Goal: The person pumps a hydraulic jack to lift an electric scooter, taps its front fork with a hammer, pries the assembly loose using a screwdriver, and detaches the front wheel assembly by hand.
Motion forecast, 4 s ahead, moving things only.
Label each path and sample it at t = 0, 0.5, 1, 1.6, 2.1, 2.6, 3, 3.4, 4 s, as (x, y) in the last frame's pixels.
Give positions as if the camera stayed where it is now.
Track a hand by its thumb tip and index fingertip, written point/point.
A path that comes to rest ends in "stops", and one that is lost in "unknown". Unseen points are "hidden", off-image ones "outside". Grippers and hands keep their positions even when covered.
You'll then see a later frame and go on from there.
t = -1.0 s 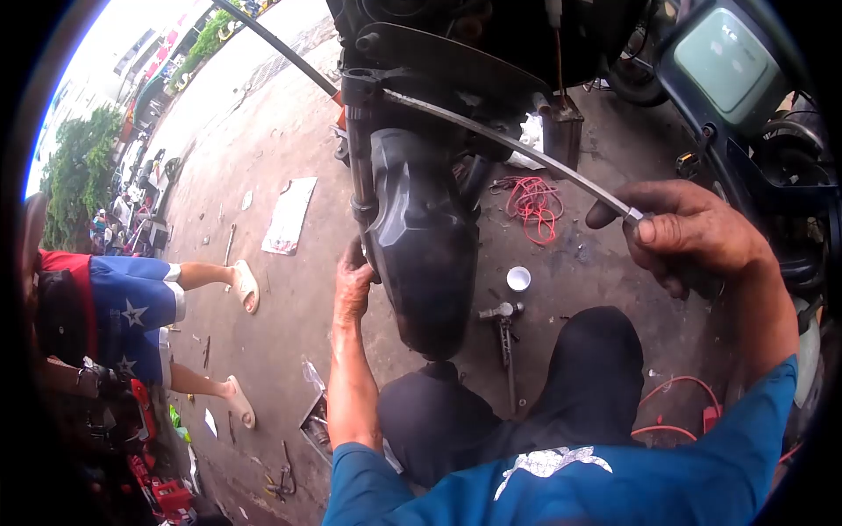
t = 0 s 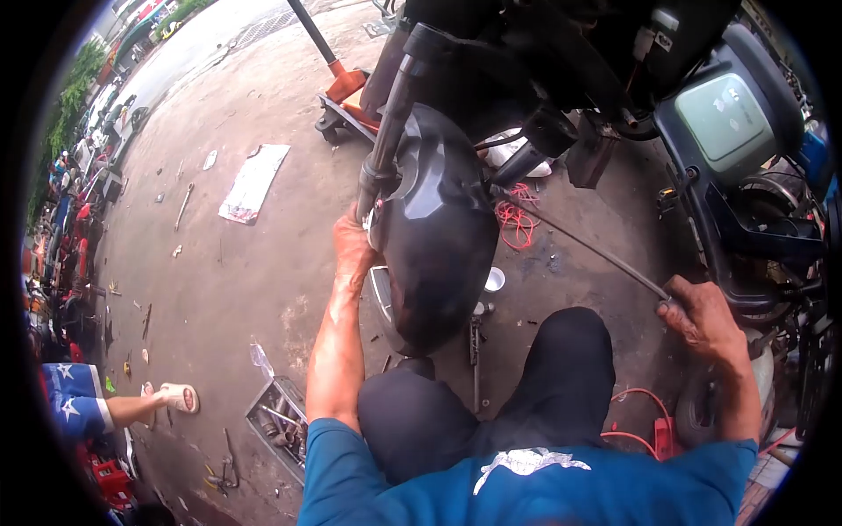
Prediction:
long flat screwdriver: (600, 252) (595, 292) (595, 292) (595, 292) (595, 292) (595, 292) (595, 292) hidden hidden
front wheel assembly with fork and black fender: (428, 224) (431, 224) (434, 230) (432, 224) (427, 217) (433, 224) (443, 221) (443, 233) (433, 235)
left hand: (383, 207)/(376, 206) (382, 212)/(376, 211) (382, 215)/(373, 210) (381, 208)/(368, 208) (387, 209)/(372, 211) (389, 219)/(377, 217) (395, 247)/(386, 239) (406, 287)/(413, 276) (388, 275)/(393, 263)
right hand: (664, 307)/(678, 303) (599, 294)/(604, 277) (501, 133)/(498, 136) (502, 129)/(501, 138) (504, 128)/(499, 150) (498, 128)/(513, 125) (502, 133)/(513, 127) (550, 120)/(526, 117) (546, 115)/(527, 117)

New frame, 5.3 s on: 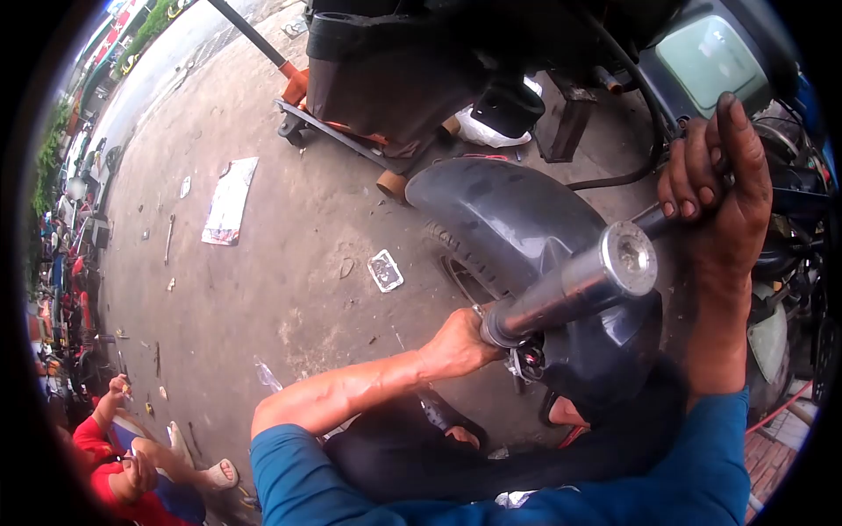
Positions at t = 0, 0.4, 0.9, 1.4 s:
front wheel assembly with fork and black fender: (553, 270) (609, 285) (574, 238) (519, 217)
left hand: (515, 350)/(521, 319) (582, 305)/(577, 283) (585, 260)/(578, 244) (559, 252)/(554, 236)
right hand: (743, 112)/(711, 138) (753, 230)/(730, 225) (600, 269)/(627, 270) (470, 262)/(504, 258)

